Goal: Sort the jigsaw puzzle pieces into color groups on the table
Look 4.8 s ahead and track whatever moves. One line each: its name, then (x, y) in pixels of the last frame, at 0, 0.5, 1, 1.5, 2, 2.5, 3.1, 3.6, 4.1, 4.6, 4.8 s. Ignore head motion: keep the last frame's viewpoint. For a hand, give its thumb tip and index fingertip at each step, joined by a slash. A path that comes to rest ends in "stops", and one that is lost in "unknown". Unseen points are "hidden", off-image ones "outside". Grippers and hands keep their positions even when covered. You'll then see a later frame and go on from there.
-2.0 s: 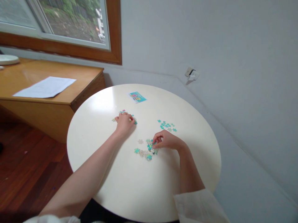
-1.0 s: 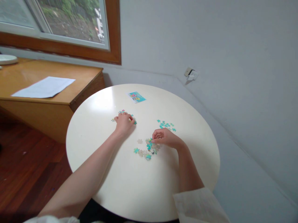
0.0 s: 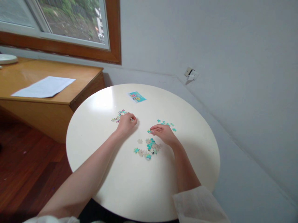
green patterned puzzle piece: (149, 131) (147, 128) (147, 127) (147, 127) (146, 127) stops
left hand: (135, 120)/(136, 122) (143, 127)/(145, 129) (141, 127)/(144, 128) (141, 126)/(144, 127) (141, 126)/(144, 127) (141, 126)/(144, 127) (141, 126)/(144, 127) (144, 125)/(144, 128) stops

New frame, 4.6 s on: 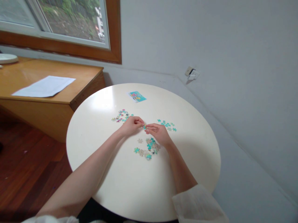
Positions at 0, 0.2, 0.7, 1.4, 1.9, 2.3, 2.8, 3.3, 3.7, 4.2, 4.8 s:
green patterned puzzle piece: (144, 127) (144, 127) (145, 128) (137, 128) (131, 123) (131, 127) (130, 126) (130, 126) (130, 126) hidden hidden
pink puzzle piece: hidden hidden hidden hidden hidden hidden hidden hidden (149, 141) (150, 134) (149, 132)
left hand: (144, 125)/(143, 126) (144, 125)/(143, 127) (144, 126)/(144, 126) (136, 126)/(136, 127) (130, 122)/(129, 123) (131, 124)/(130, 124) (129, 123)/(130, 124) (129, 124)/(130, 123) (128, 123)/(130, 123) (137, 122)/(137, 124) (147, 130)/(146, 133)
right hand: (145, 130)/(145, 127) (145, 131)/(145, 127) (145, 131)/(145, 128) (146, 131)/(145, 127) (146, 131)/(145, 128) (145, 132)/(144, 131) (147, 138)/(148, 137) (150, 144)/(148, 141) (149, 142)/(148, 141) (150, 133)/(148, 137) (150, 131)/(150, 135)

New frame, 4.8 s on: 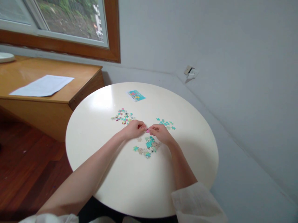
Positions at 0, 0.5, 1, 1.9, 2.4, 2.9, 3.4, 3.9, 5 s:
pink puzzle piece: (148, 131) (147, 130) (142, 125) (132, 123) (132, 123) (132, 124) (132, 124) hidden hidden
left hand: (146, 128)/(145, 132) (147, 129)/(147, 132) (141, 123)/(141, 126) (132, 122)/(132, 124) (131, 122)/(131, 124) (131, 122)/(131, 123) (129, 122)/(130, 123) (135, 124)/(133, 124) (132, 123)/(133, 124)
right hand: (149, 130)/(149, 134) (148, 129)/(149, 134) (148, 129)/(148, 133) (147, 141)/(146, 139) (147, 141)/(146, 139) (147, 142)/(146, 139) (147, 139)/(146, 139) stops

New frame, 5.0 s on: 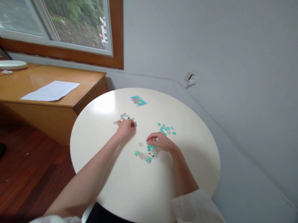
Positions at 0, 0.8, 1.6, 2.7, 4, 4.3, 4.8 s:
turquoise puzzle piece: hidden (149, 143) (150, 136) (154, 133) stops
light green puzzle piece with beige back: (140, 144) (140, 144) (140, 144) (140, 144) (145, 131) stops
left hand: (134, 128)/(134, 128) (134, 126)/(134, 127) (145, 132)/(146, 133) (144, 132)/(145, 134) (146, 129)/(145, 130) (144, 132)/(145, 130) (143, 131)/(145, 129)
right hand: (147, 143)/(147, 143) (148, 146)/(146, 143) (149, 134)/(148, 133) (153, 133)/(152, 132) (147, 132)/(146, 133) (149, 132)/(146, 133) (149, 131)/(145, 131)

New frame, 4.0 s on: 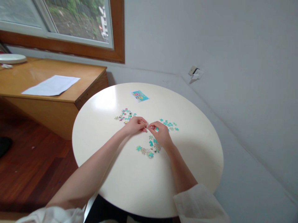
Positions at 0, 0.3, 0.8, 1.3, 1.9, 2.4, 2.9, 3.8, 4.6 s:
light green puzzle piece with beige back: (148, 126) (148, 126) (148, 126) (147, 126) (148, 126) (147, 126) (147, 127) (158, 124) (158, 124)
right hand: (150, 128)/(148, 129) (151, 128)/(148, 128) (151, 127)/(147, 126) (150, 126)/(148, 125) (151, 126)/(149, 125) (153, 128)/(149, 127) (150, 127)/(149, 130) (160, 123)/(160, 127) (149, 135)/(150, 134)

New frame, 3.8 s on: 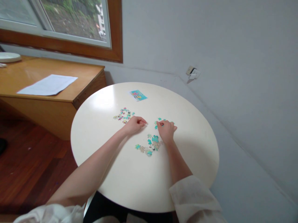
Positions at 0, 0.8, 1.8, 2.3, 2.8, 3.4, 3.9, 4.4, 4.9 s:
pale green puzzle piece: (149, 136) (149, 135) (150, 130) (149, 126) (149, 126) (149, 126) (149, 126) (149, 127) (152, 129)
right hand: (158, 122)/(158, 126) (148, 133)/(148, 132) (150, 129)/(150, 129) (150, 124)/(152, 124) (150, 124)/(151, 124) (150, 125)/(151, 124) (149, 125)/(150, 125) (148, 125)/(149, 124) (153, 128)/(152, 129)

